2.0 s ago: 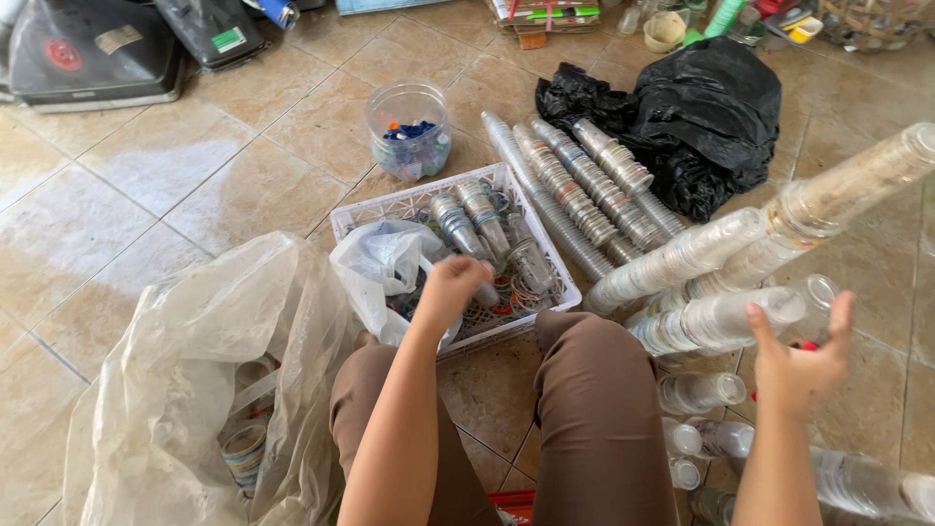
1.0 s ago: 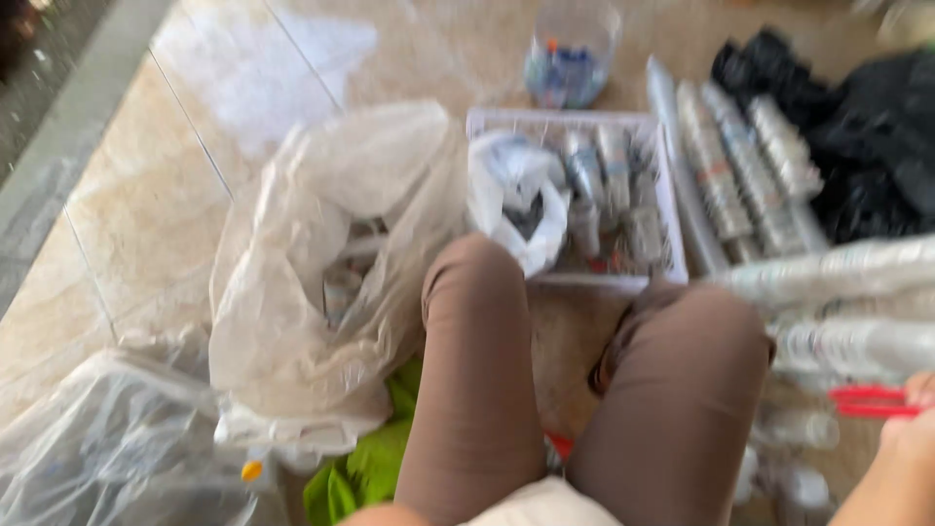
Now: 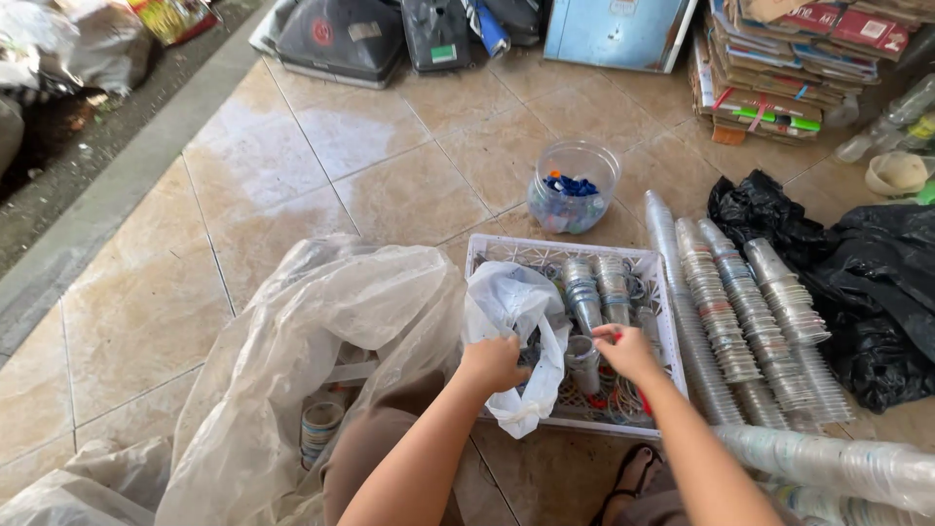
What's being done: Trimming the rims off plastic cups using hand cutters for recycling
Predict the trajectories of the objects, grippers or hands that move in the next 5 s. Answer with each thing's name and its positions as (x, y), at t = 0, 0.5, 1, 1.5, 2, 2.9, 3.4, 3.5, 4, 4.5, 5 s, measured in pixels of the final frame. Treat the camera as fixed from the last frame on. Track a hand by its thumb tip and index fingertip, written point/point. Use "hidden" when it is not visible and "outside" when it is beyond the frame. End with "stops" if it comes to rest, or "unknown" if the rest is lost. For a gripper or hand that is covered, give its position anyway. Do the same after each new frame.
red utility knife: (619, 348) (636, 408) (607, 394) (591, 368) (637, 343) (651, 346) (667, 376) (671, 374) (671, 381) (664, 390) (663, 387)
short stack of clear plastic cups: (583, 364) (589, 367) (578, 364) (578, 356) (602, 364) (607, 355) (592, 386) (589, 386) (582, 398) (572, 404) (568, 401)
left hand: (528, 373)/(507, 353) (535, 361)/(517, 341) (588, 449)/(563, 435) (215, 436)/(222, 431) (577, 410)/(585, 340) (620, 386)/(604, 316) (625, 354)/(615, 337) (618, 352)/(611, 344) (601, 358)/(605, 361) (591, 373)/(600, 372) (602, 372)/(615, 373)
right hand: (598, 345)/(593, 334) (588, 374)/(592, 369) (589, 375)/(595, 377) (577, 363)/(589, 377) (620, 353)/(633, 354) (616, 343)/(614, 334) (644, 354)/(629, 341) (640, 357)/(631, 349) (650, 391)/(642, 371) (641, 355)/(632, 368) (632, 409)/(625, 386)

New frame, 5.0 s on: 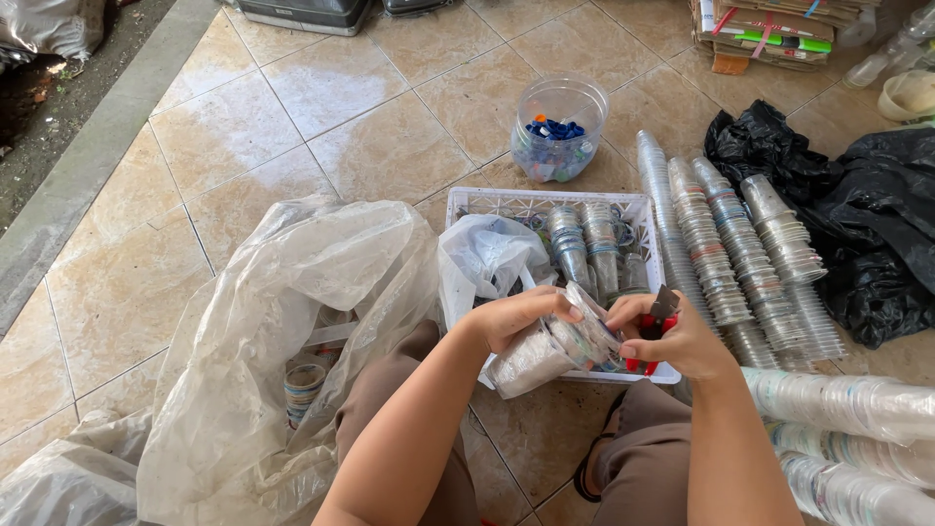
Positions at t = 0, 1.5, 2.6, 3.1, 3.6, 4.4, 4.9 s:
red utility knife: (652, 330) (701, 306) (628, 403) (613, 350) (607, 355) (647, 359) (636, 366)
short stack of clear plastic cups: (552, 346) (561, 362) hidden (569, 373) stops
clear ribbed plastic cup: hidden (649, 278) (577, 332) (524, 335) (543, 344) (575, 337) (570, 329)
left hand: (587, 316)/(603, 318) (602, 339)/(600, 331) (584, 367)/(566, 304) (512, 292)/(521, 295) (533, 295)/(558, 328) (604, 360)/(579, 310) (595, 353)/(566, 300)
right hand: (619, 353)/(612, 331) (703, 243)/(696, 258) (586, 377)/(590, 352) (645, 307)/(624, 298) (588, 326)/(584, 318) (598, 354)/(603, 346) (607, 348)/(601, 339)

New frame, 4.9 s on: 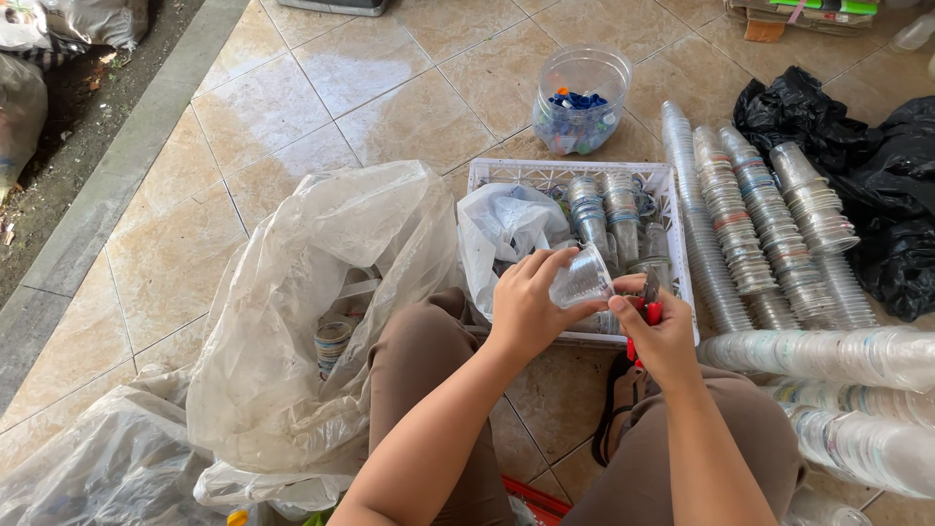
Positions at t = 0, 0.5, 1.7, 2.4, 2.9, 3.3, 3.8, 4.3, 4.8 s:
red utility knife: (646, 314) (646, 324) (695, 327) (637, 313) (645, 308) (637, 283) (623, 319) (645, 306) (635, 312)
clear ribbed plastic cup: (580, 279) (588, 280) (533, 268) (588, 278) (585, 276) (532, 252) (554, 303) (572, 328) (579, 311)
left hand: (603, 300)/(575, 249) (605, 300)/(597, 259) (548, 306)/(528, 235) (598, 320)/(576, 243) (563, 264)/(568, 260) (555, 271)/(550, 266) (555, 279)/(563, 281) (573, 303)/(576, 308) (574, 290)/(573, 288)
right hand: (616, 297)/(611, 290) (626, 310)/(616, 285) (681, 285)/(682, 279) (621, 282)/(611, 262) (611, 280)/(623, 273) (634, 279)/(639, 274) (591, 315)/(598, 304) (615, 289)/(627, 282) (603, 301)/(604, 291)

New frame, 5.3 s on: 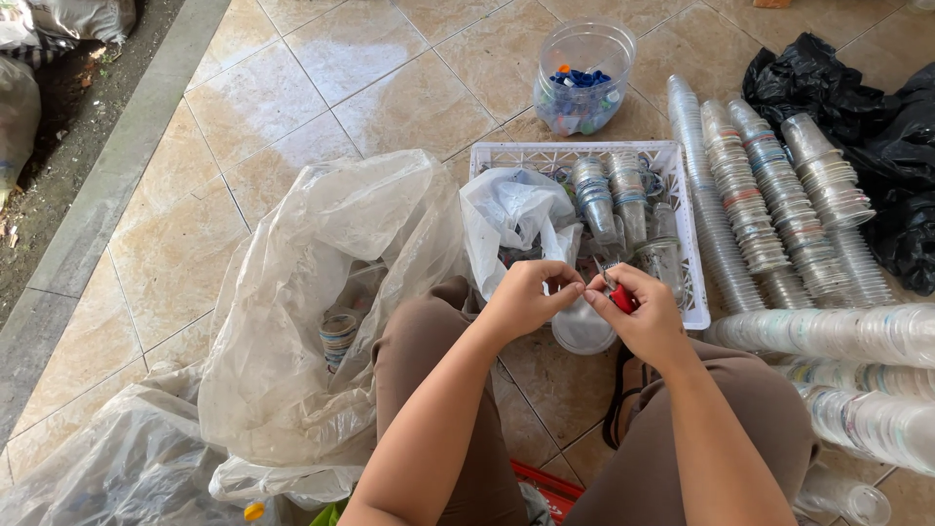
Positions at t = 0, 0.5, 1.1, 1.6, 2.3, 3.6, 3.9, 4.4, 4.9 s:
red utility knife: (621, 297) (686, 286) (673, 291) (647, 299) (601, 313) (608, 310) (607, 314) (609, 315) (618, 306)
clear ribbed plastic cup: (583, 320) (625, 274) (609, 260) (544, 235) (526, 228) (534, 225) (530, 229) (532, 223) (540, 229)
left hand: (575, 286)/(580, 288) (541, 236)/(541, 242) (579, 238)/(593, 264) (517, 215)/(551, 229) (536, 221)/(532, 231) (540, 212)/(522, 214) (533, 214)/(513, 217) (530, 212)/(510, 224) (527, 220)/(522, 230)
right hand: (589, 297)/(592, 298) (665, 248)/(669, 248) (650, 254)/(657, 254) (644, 266)/(672, 254) (605, 278)/(592, 265) (614, 272)/(593, 264) (613, 280)/(593, 272) (612, 279)/(593, 270) (626, 272)/(611, 260)

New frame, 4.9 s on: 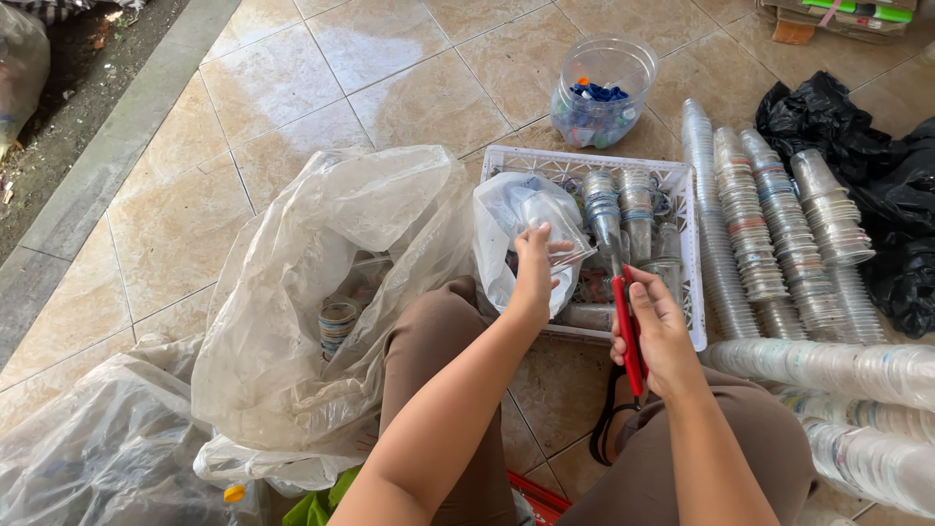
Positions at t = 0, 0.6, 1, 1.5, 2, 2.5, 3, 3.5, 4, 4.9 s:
left hand: (544, 223)/(535, 232) (560, 220)/(545, 220) (562, 222)/(549, 214) (563, 223)/(549, 210) (548, 212)/(539, 211) (554, 217)/(549, 215) (556, 220)/(545, 217) (559, 215)/(544, 220) (565, 236)/(546, 219) (575, 229)/(556, 229)

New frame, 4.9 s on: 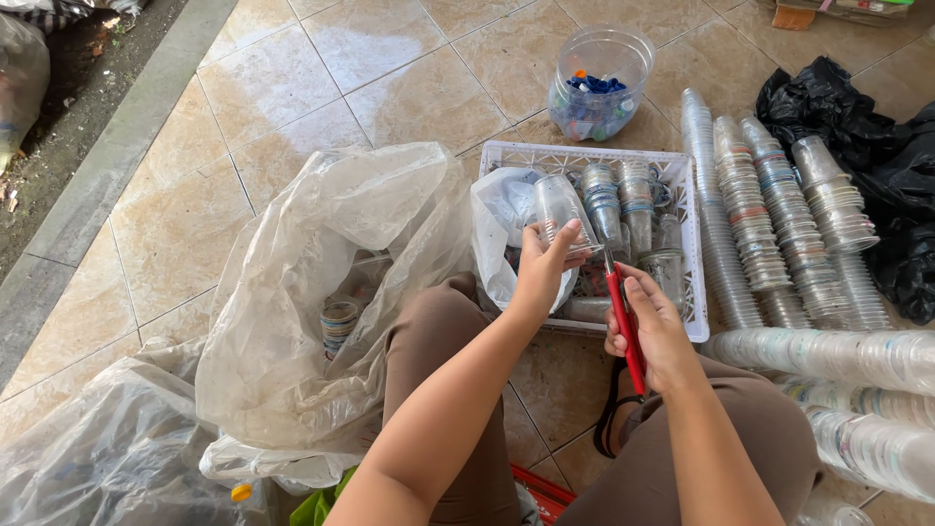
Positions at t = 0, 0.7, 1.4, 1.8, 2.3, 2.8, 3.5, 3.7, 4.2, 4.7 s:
red utility knife: (621, 313) (621, 314) (623, 315) (624, 315) (628, 307) (624, 314) (624, 314) (617, 311) (642, 300) (665, 304)
clear ribbed plastic cup: (564, 216) (556, 220) (563, 216) (565, 225) (568, 228) (562, 218) (569, 220) (549, 211) (566, 227) (601, 253)
left hand: (572, 222)/(554, 223) (556, 218)/(545, 225) (574, 221)/(556, 225) (576, 226)/(557, 236) (582, 228)/(559, 237) (555, 221)/(546, 217) (585, 229)/(558, 221) (572, 215)/(543, 212) (567, 224)/(555, 229) (598, 242)/(599, 252)
right hand: (631, 280)/(614, 265) (632, 281)/(615, 264) (632, 279)/(617, 265) (635, 279)/(618, 264) (642, 268)/(616, 254) (635, 275)/(613, 262) (637, 272)/(613, 258) (630, 274)/(605, 262) (662, 262)/(627, 249) (646, 269)/(645, 275)

